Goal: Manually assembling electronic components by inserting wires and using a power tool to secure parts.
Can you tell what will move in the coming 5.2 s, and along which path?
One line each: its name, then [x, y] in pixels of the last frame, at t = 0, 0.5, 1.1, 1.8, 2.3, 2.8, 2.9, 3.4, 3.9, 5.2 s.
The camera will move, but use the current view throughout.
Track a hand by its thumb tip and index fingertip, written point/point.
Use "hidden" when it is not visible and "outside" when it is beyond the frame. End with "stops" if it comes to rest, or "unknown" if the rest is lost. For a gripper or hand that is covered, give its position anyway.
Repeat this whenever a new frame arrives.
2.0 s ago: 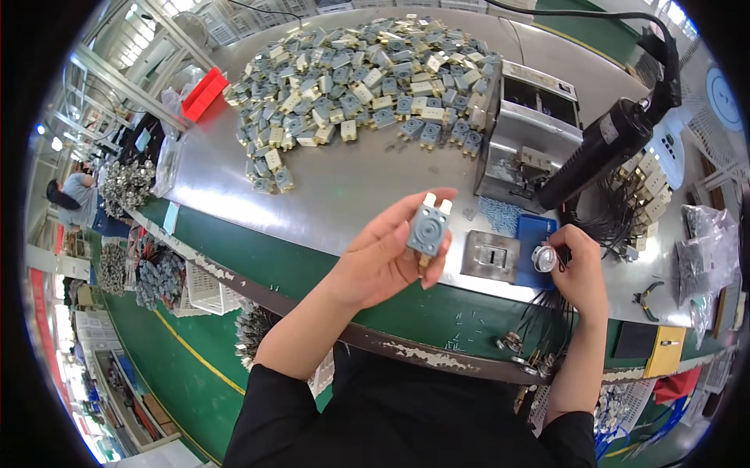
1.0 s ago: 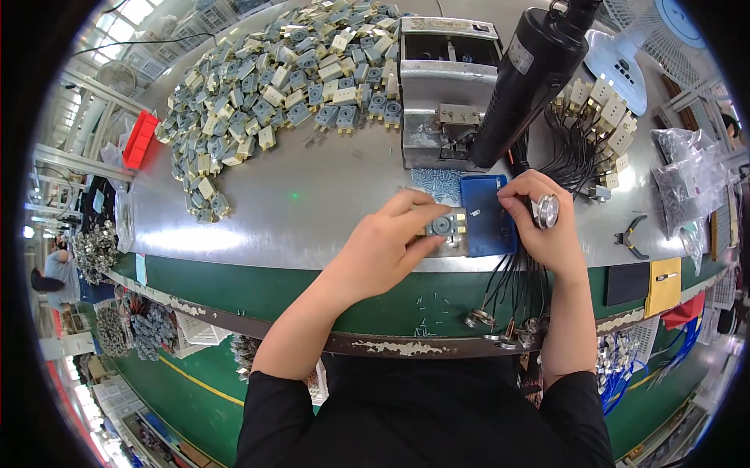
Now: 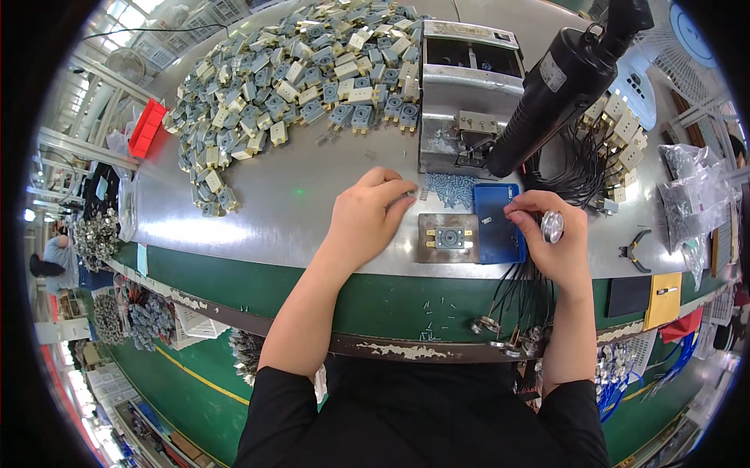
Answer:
metal disc with black wire: [552, 226] [501, 251] [498, 242] [449, 233] [452, 237] stops
left hand: [408, 201]/[413, 184] [446, 242]/[453, 225] [448, 250]/[450, 230] [450, 245]/[452, 216] [455, 248]/[454, 221] [452, 254]/[455, 228] [452, 254]/[455, 228] [452, 250]/[454, 226] [462, 250]/[460, 227] [455, 253]/[461, 229]
right hand: [516, 213]/[518, 201] [508, 250]/[499, 241] [514, 255]/[508, 243] [480, 236]/[476, 228] [479, 238]/[478, 232] [485, 238]/[478, 231] [485, 236]/[478, 229] [484, 218]/[476, 211] [481, 235]/[471, 225] [562, 197]/[576, 177]

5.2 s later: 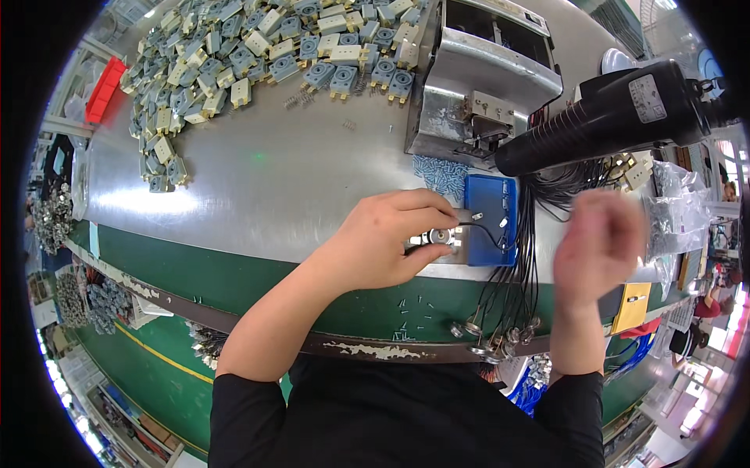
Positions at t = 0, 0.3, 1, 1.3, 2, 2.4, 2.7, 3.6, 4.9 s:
black electric screwdriver: [607, 119] [613, 125] [628, 78] [623, 72] [595, 177] [582, 186] [575, 222] [641, 113] [582, 164]
right hand: [576, 213]/[596, 195] [654, 163]/[568, 54] [705, 147]/[604, 14] [700, 141]/[596, 16] [697, 272]/[570, 58] [677, 279]/[555, 77] [648, 338]/[556, 146] [729, 220]/[641, 30] [707, 226]/[554, 45]

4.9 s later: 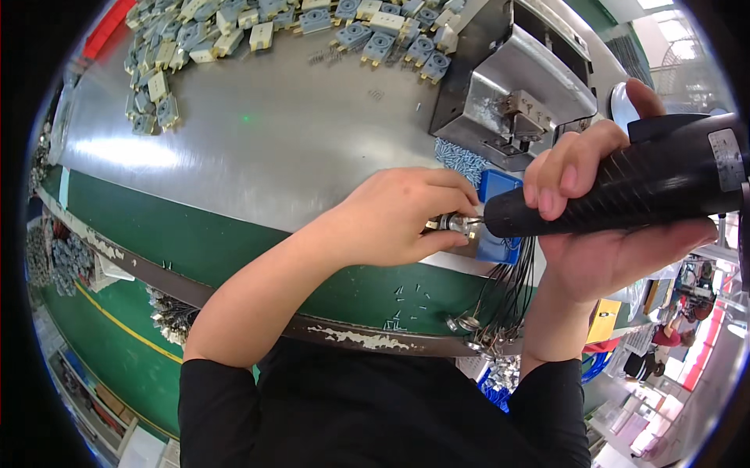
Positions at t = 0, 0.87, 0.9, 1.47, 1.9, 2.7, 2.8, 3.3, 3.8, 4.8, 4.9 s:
grey and cream switch block: [450, 223] [441, 225] [441, 225] [448, 225] [463, 252] [492, 253] [571, 251] [646, 187] [657, 187] stops
metal disc with black wire: [458, 222] [455, 222] [455, 222] [460, 222] [466, 241] [477, 231] [555, 236] hidden hidden hidden hidden
black electric screwdriver: [633, 181] [569, 224] [568, 226] [611, 200] [624, 147] [636, 145] stops
metal disc with black wire: hidden hidden hidden hidden hidden hidden hidden hidden hidden [539, 355] [518, 349]
left hand: [457, 241]/[463, 216] [460, 240]/[458, 215] [461, 241]/[458, 216] [457, 240]/[462, 215] [458, 246]/[467, 230] [458, 263]/[466, 203] [449, 267]/[462, 211] [446, 267]/[452, 253] [447, 273]/[453, 260] [455, 277]/[462, 274] [456, 284]/[461, 281]
right hand: [714, 249]/[616, 76] [655, 341]/[591, 134] [650, 346]/[590, 142] [713, 305]/[650, 77] [691, 192]/[650, 96] [472, 259]/[484, 243] [546, 224]/[568, 215] [639, 170]/[661, 172] [522, 238]/[526, 246] [546, 292]/[554, 255] [540, 284]/[545, 256]

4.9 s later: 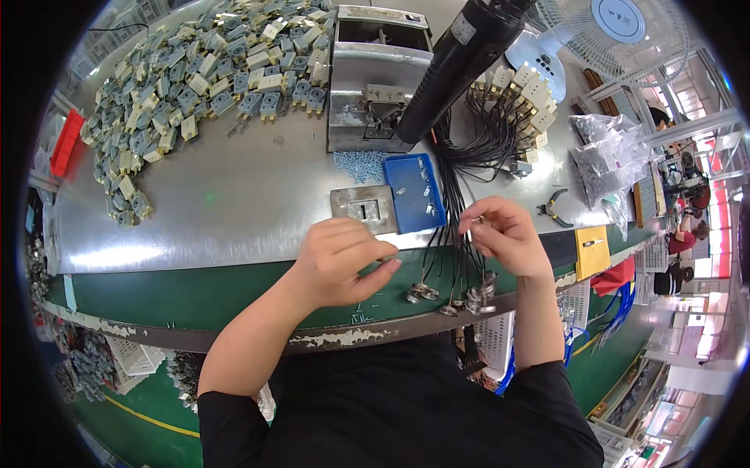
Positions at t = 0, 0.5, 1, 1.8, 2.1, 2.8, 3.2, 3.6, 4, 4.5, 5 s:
metal disc with black wire: [480, 300] [437, 249] [369, 259] [355, 222] [369, 224] [371, 239] [348, 236] [353, 251] [358, 261] [365, 248] [370, 244]
left hand: [389, 259]/[386, 252] [405, 272]/[396, 221] [394, 269]/[376, 251] [368, 227]/[368, 224] [368, 229]/[374, 213] [355, 241]/[383, 231] [359, 243]/[350, 230] [363, 274]/[346, 237] [370, 292]/[346, 253] [383, 267]/[350, 245] [356, 248]/[360, 240]
right hand: [474, 233]/[466, 206] [424, 225]/[413, 174] [400, 237]/[408, 208] [389, 225]/[384, 211] [395, 231]/[395, 215] [395, 240]/[398, 226] [391, 241]/[386, 233] [390, 242]/[390, 230] [381, 254]/[389, 246] [379, 239]/[395, 238] [382, 237]/[389, 232]

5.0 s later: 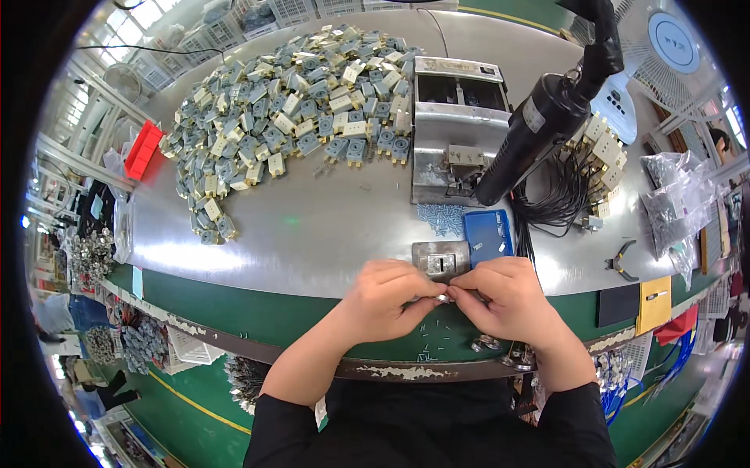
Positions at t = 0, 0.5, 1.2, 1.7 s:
metal disc with black wire: [443, 297] [444, 267] [442, 282] [438, 268]
left hand: [430, 298]/[434, 293] [430, 266]/[433, 258] [446, 286]/[454, 291] [440, 272]/[445, 259]
right hand: [454, 292]/[460, 289] [472, 287]/[455, 262] [474, 287]/[455, 274] [469, 279]/[448, 256]

